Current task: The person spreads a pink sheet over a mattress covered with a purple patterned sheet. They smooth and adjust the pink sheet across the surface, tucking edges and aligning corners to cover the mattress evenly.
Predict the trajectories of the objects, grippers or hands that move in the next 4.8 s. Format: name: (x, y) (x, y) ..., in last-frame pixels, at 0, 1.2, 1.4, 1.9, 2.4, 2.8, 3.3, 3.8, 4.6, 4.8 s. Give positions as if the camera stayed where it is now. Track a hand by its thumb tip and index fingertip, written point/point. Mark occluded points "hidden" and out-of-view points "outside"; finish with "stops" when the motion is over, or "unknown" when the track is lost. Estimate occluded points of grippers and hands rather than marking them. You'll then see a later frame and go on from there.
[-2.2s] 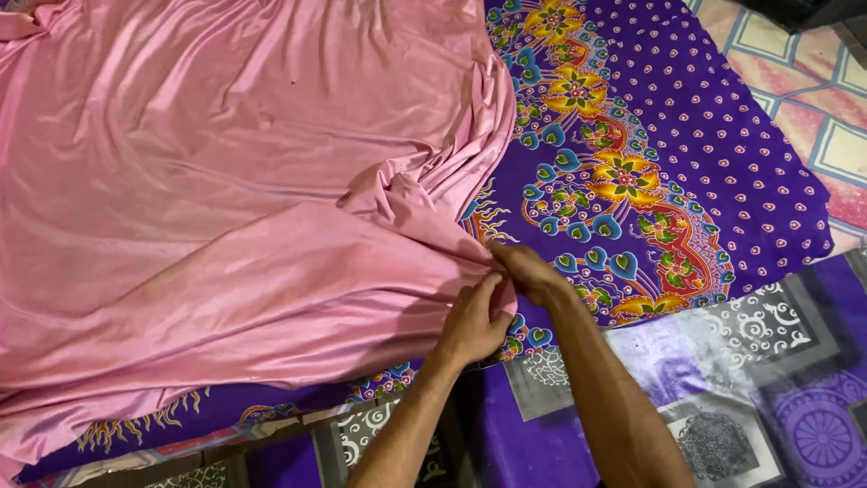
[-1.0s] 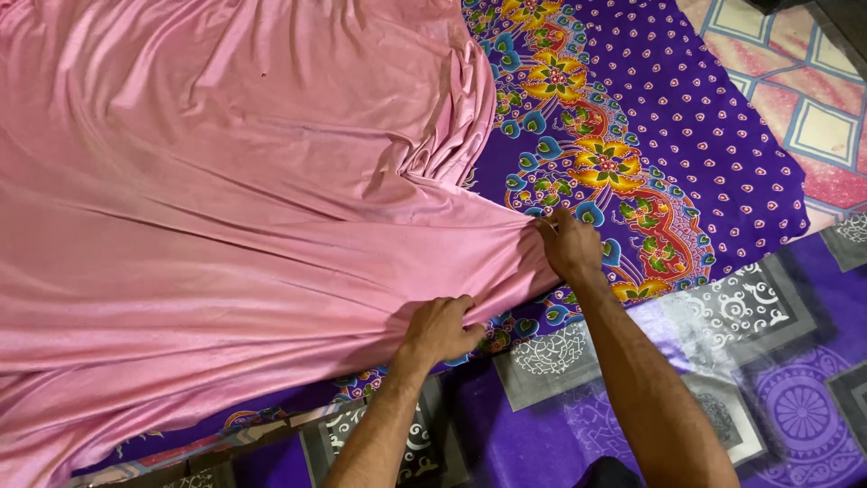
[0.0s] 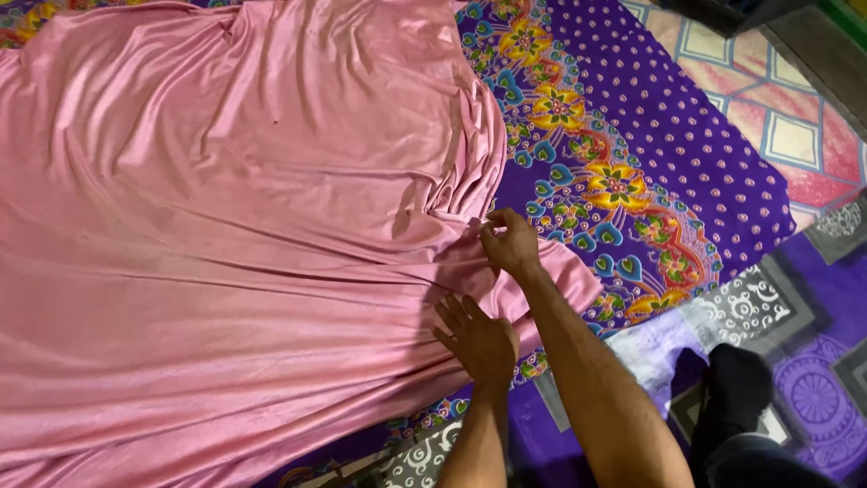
pink satin sheet: (241, 224) (294, 209) (309, 189) (336, 153) (308, 201) (318, 207) (350, 194) (358, 189) (360, 183) (343, 194)
left hand: (497, 320)/(465, 299) (448, 227)/(430, 231) (465, 187)/(456, 183) (496, 117)/(487, 104) (526, 254)/(513, 242) (564, 267)/(561, 261) (566, 305)/(570, 287) (582, 315)/(586, 301) (660, 304)/(643, 291) (596, 270)/(594, 242)
right hand: (481, 230)/(485, 219) (493, 176)/(485, 180) (488, 138)/(486, 164) (462, 48)/(437, 73) (475, 174)/(479, 185) (513, 134)/(509, 125) (526, 170)/(532, 179) (538, 183)/(542, 188) (572, 167)/(575, 172) (556, 158)/(558, 143)

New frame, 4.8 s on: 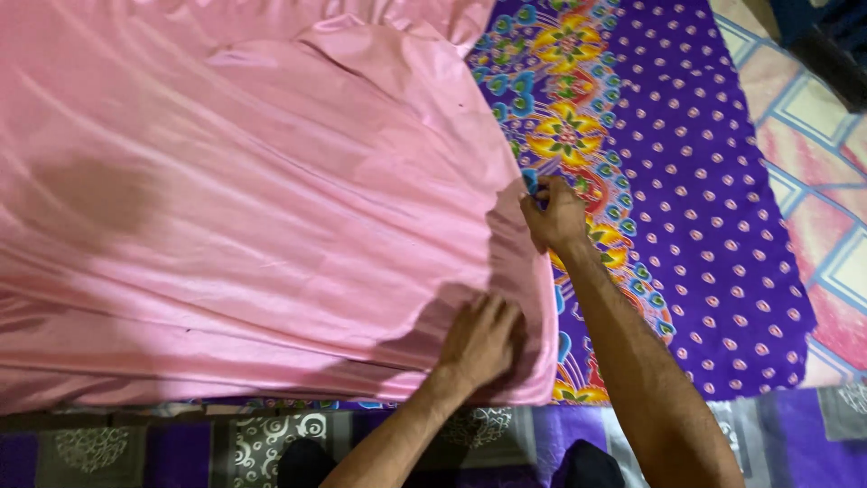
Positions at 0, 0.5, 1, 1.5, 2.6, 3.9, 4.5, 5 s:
pink satin sheet: (257, 169) (212, 193) (245, 128) (207, 120) (274, 34) outside (298, 9) outside
left hand: (511, 341)/(518, 311) (490, 308)/(465, 266) (486, 216)/(465, 201) (438, 177)/(428, 151) outside outside outside outside
right hand: (520, 203)/(536, 186) (529, 200)/(538, 196) (513, 158)/(521, 154) (494, 164)/(517, 148) outside outside outside outside

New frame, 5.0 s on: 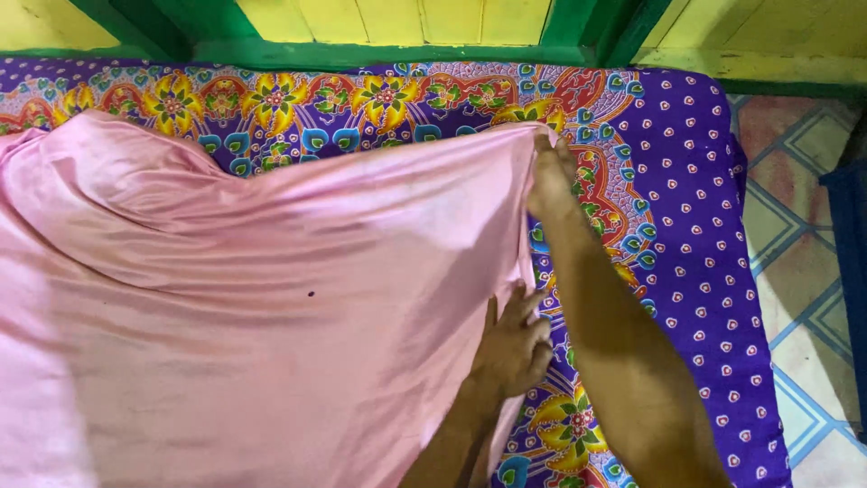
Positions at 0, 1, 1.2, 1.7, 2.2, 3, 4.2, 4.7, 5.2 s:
pink satin sheet: (244, 366) (243, 321) (245, 322) (250, 315) (255, 327) (261, 297) (251, 289) (226, 252) (217, 247)
left hand: (548, 345)/(545, 342) (551, 339)/(540, 323) (548, 337)/(542, 319) (552, 341)/(544, 324) (591, 322)/(582, 305) (448, 216)/(447, 207) (396, 207)/(378, 213) (383, 44)/(370, 37) (431, 49)/(432, 30)
right hand: (531, 130)/(549, 144) (507, 87)/(510, 76) (462, 141)/(458, 125) (484, 204)/(472, 196) (482, 156)/(476, 156) (462, 185)/(480, 191) (568, 123)/(558, 111) (437, 120)/(447, 131) (455, 70)/(454, 86)

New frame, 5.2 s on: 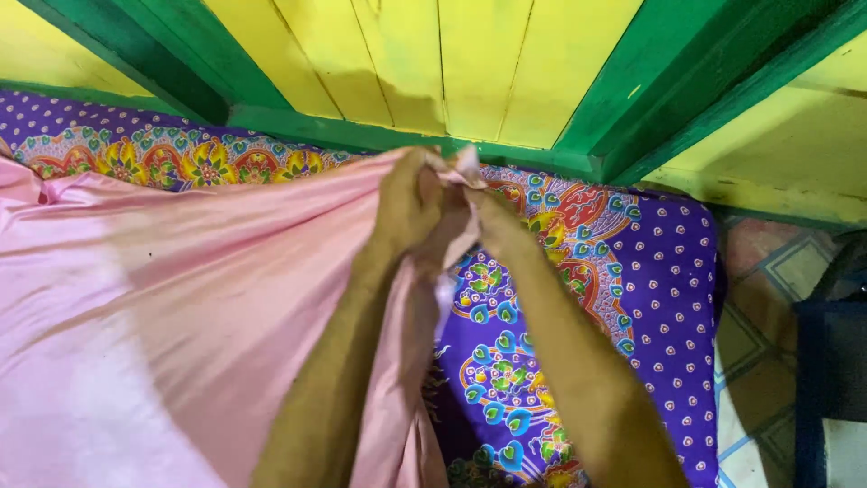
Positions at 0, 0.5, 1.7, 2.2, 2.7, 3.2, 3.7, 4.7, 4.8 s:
pink satin sheet: (210, 373) (252, 347) (219, 408) (183, 456) outside outside outside outside outside
left hand: (440, 181)/(443, 168) (480, 417)/(461, 387) (483, 409)/(463, 370) (447, 392)/(450, 367) outside outside outside outside outside
right hand: (464, 184)/(462, 188) (517, 182)/(516, 183) (456, 320)/(460, 291) (466, 457)/(471, 439) (460, 463)/(463, 439) outside outside outside outside

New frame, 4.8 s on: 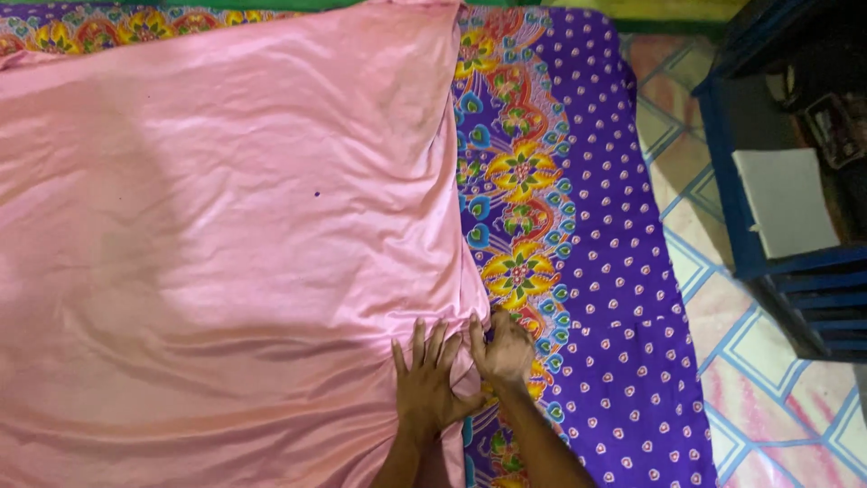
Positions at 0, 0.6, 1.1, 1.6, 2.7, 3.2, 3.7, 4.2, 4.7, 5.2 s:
pink satin sheet: (224, 264) (224, 255) (229, 279) (231, 293) (225, 306) (203, 345) (148, 414) (183, 443) outside (197, 482)
left hand: (485, 400)/(456, 336) (493, 403)/(456, 334) (490, 402)/(461, 334) (497, 401)/(465, 332) (494, 405)/(463, 338) (486, 444)/(459, 394) (460, 486)/(450, 469) outside/(455, 482) outside outside
right hand: (472, 323)/(490, 333) (472, 323)/(490, 332) (474, 327)/(493, 333) (474, 327)/(497, 332) (484, 327)/(494, 336) (488, 374)/(495, 350) (477, 422)/(485, 403) (492, 417)/(496, 404) outside outside

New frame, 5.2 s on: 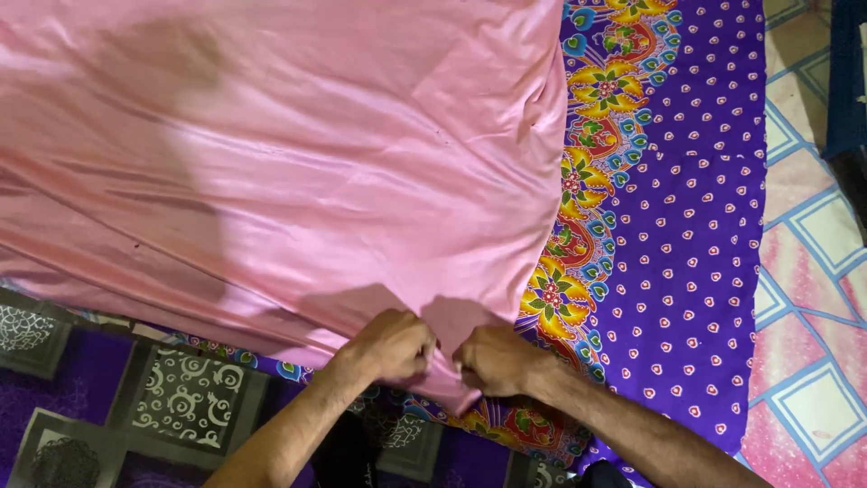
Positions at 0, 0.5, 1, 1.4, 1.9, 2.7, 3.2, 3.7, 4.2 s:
pink satin sheet: (284, 142) (272, 139) (274, 121) (272, 122) (242, 121) (244, 128) (276, 101) (326, 58) outside
left hand: (424, 364)/(419, 364) (429, 314)/(433, 301) (444, 265)/(432, 227) (446, 265)/(433, 226) (442, 270)/(427, 231) (400, 267)/(382, 228) (454, 249)/(431, 207) (486, 191)/(471, 152) (500, 128)/(484, 102)
right hand: (466, 384)/(476, 382) (448, 332)/(441, 323) (481, 240)/(497, 202) (481, 233)/(503, 193) (446, 251)/(449, 215) (413, 256)/(426, 215) (491, 234)/(506, 199) (510, 168)/(539, 144) (509, 133)/(544, 108)

